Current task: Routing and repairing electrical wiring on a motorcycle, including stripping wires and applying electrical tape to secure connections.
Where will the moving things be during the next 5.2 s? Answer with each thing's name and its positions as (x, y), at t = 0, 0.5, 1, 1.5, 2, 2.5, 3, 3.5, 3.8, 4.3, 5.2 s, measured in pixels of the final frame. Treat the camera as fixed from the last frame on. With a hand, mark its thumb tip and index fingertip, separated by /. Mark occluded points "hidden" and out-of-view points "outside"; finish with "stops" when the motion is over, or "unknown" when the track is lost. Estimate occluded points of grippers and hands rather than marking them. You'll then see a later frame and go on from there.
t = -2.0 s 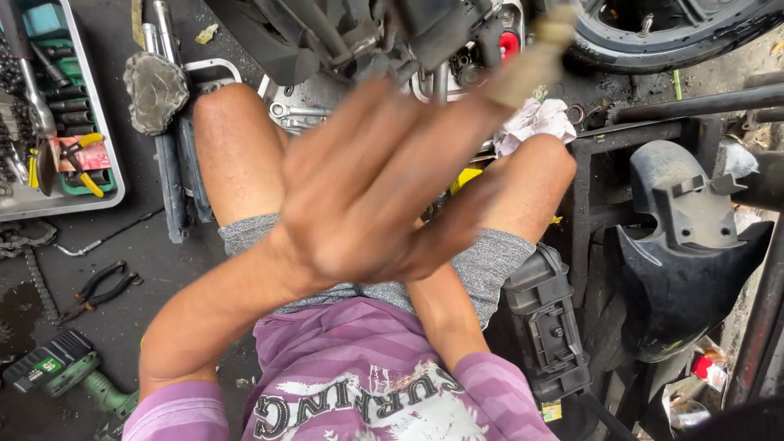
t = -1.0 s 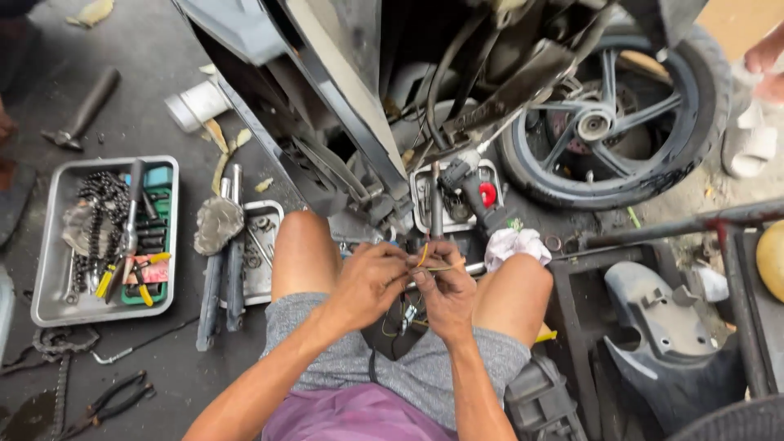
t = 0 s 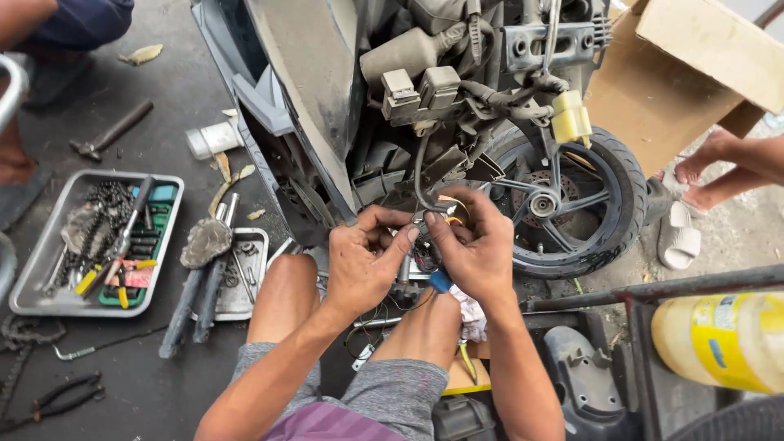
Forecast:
wire harness with blue relay: (431, 251) (421, 253) (431, 241) (431, 249) (456, 263) (433, 262) (416, 266) (421, 257) (427, 243) (440, 228) (467, 224)
left hand: (415, 228)/(413, 223) (401, 239)/(406, 243) (420, 222)/(427, 210) (417, 219)/(416, 216) (431, 232)/(435, 225) (429, 239)/(428, 227) (419, 260)/(412, 259) (437, 216)/(468, 196) (444, 218)/(461, 197) (444, 201)/(431, 216) (430, 189)/(446, 204)
right hand: (424, 212)/(437, 188) (410, 220)/(407, 219) (429, 208)/(423, 203) (429, 210)/(423, 207) (477, 228)/(457, 204) (469, 230)/(469, 214) (437, 217)/(433, 212) (485, 212)/(477, 191) (487, 207)/(487, 193) (491, 192)/(495, 180) (544, 204)/(549, 190)

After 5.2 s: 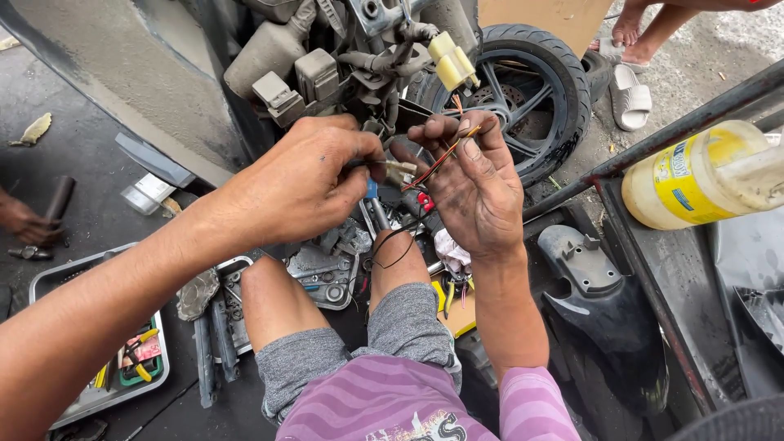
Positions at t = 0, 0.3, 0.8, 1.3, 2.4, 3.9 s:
wire harness with blue relay: (404, 194) (404, 193) (412, 187) (413, 186) (380, 183) (385, 188)
left hand: (356, 174)/(379, 180) (383, 220)/(377, 150) (371, 185)/(373, 160) (372, 189)/(376, 162) (377, 162)/(383, 145) (358, 176)/(350, 173)
right hand: (465, 147)/(465, 131) (465, 148)/(466, 131) (503, 160)/(505, 154) (502, 160)/(501, 148) (395, 163)/(394, 147) (402, 168)/(402, 158)

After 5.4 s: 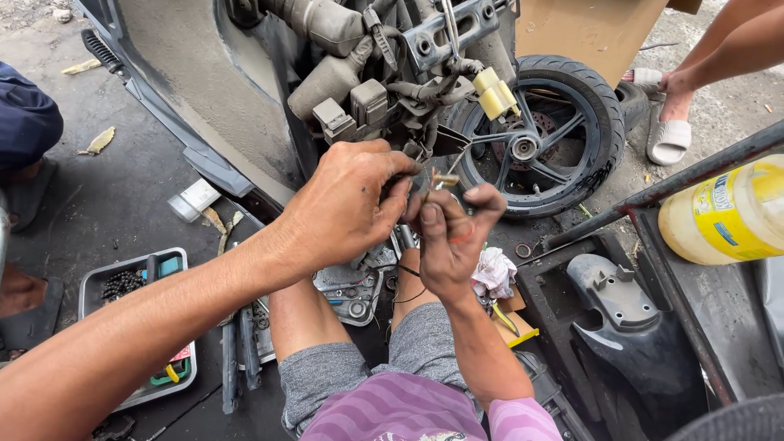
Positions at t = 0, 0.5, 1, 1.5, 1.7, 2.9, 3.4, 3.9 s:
left hand: (402, 180)/(409, 185) (402, 189)/(418, 171) (403, 194)/(410, 178) (401, 192)/(399, 208) (405, 204)/(404, 214) (409, 192)/(409, 207) (405, 202)/(421, 185) (411, 206)/(408, 216)
right hand: (429, 208)/(464, 198) (417, 199)/(421, 176) (423, 192)/(425, 183) (432, 206)/(420, 202) (420, 217)/(411, 208) (415, 232)/(414, 209) (428, 204)/(426, 197) (424, 216)/(417, 211)

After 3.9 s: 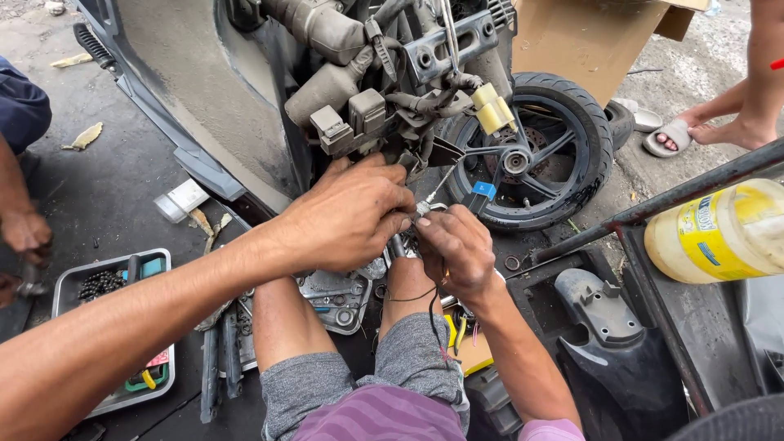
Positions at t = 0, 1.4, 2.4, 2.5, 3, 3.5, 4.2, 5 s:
wire harness with blue relay: (423, 223) (421, 224) (426, 224) (426, 223) (418, 231) (418, 232) (427, 245) (410, 250)
left hand: (406, 219)/(402, 228) (407, 217)/(428, 192) (405, 217)/(391, 232) (405, 217)/(390, 233) (406, 221)/(417, 199) (403, 218)/(402, 223) (393, 225)/(414, 215) (412, 224)/(409, 216)
right hand: (419, 229)/(412, 224) (428, 217)/(427, 207) (419, 231)/(411, 233) (418, 231)/(412, 234) (424, 219)/(428, 212) (420, 230)/(411, 228) (433, 237)/(446, 225) (381, 267)/(379, 254)

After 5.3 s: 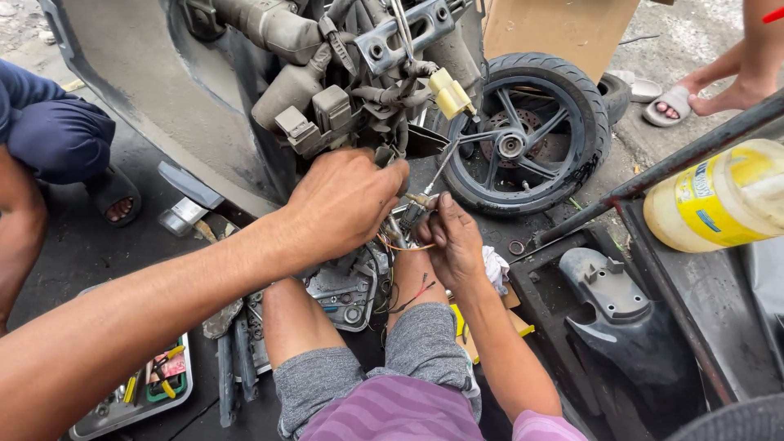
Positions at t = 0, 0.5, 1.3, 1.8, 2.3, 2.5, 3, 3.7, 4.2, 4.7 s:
wire harness with blue relay: (407, 223) (400, 219) (396, 217) stops
left hand: (392, 200)/(390, 185) (381, 193)/(377, 175) (374, 188)/(391, 192) (387, 201)/(404, 157) (389, 203)/(381, 200) (387, 200)/(384, 200) (390, 194)/(390, 206) (393, 189)/(403, 192) (390, 191)/(398, 190) (385, 195)/(394, 196)
right hand: (446, 196)/(427, 206) (429, 228)/(422, 230) (422, 228)/(421, 217) (411, 207)/(408, 194) (402, 250)/(398, 198) (398, 211)/(399, 200) (412, 198)/(412, 193) (406, 204)/(409, 195) (400, 204)/(400, 195) (397, 197)/(395, 192)

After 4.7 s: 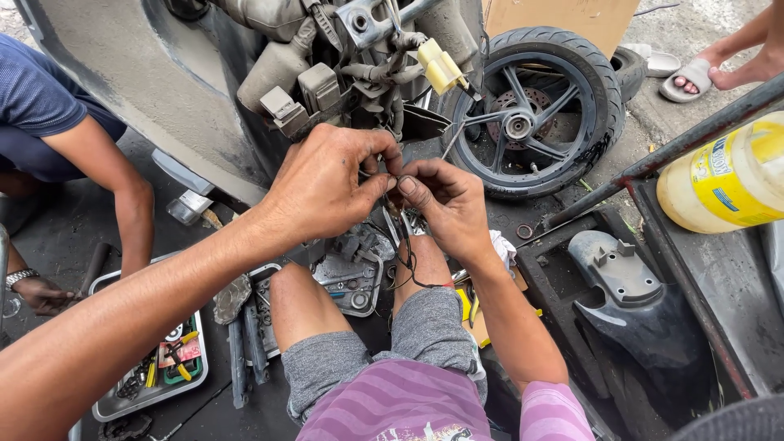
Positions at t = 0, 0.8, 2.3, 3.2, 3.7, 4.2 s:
wire harness with blue relay: (396, 198) (407, 204) (404, 200) (401, 219) (413, 208) (414, 195)
left hand: (385, 178)/(394, 179) (391, 192)/(399, 185) (389, 197)/(398, 189) (379, 212)/(384, 200) (389, 196)/(386, 202) (391, 192)/(387, 189)
right hand: (398, 180)/(397, 175) (413, 190)/(405, 189) (409, 200)/(402, 191) (407, 198)/(401, 203) (406, 196)/(401, 197) (410, 199)/(407, 195)

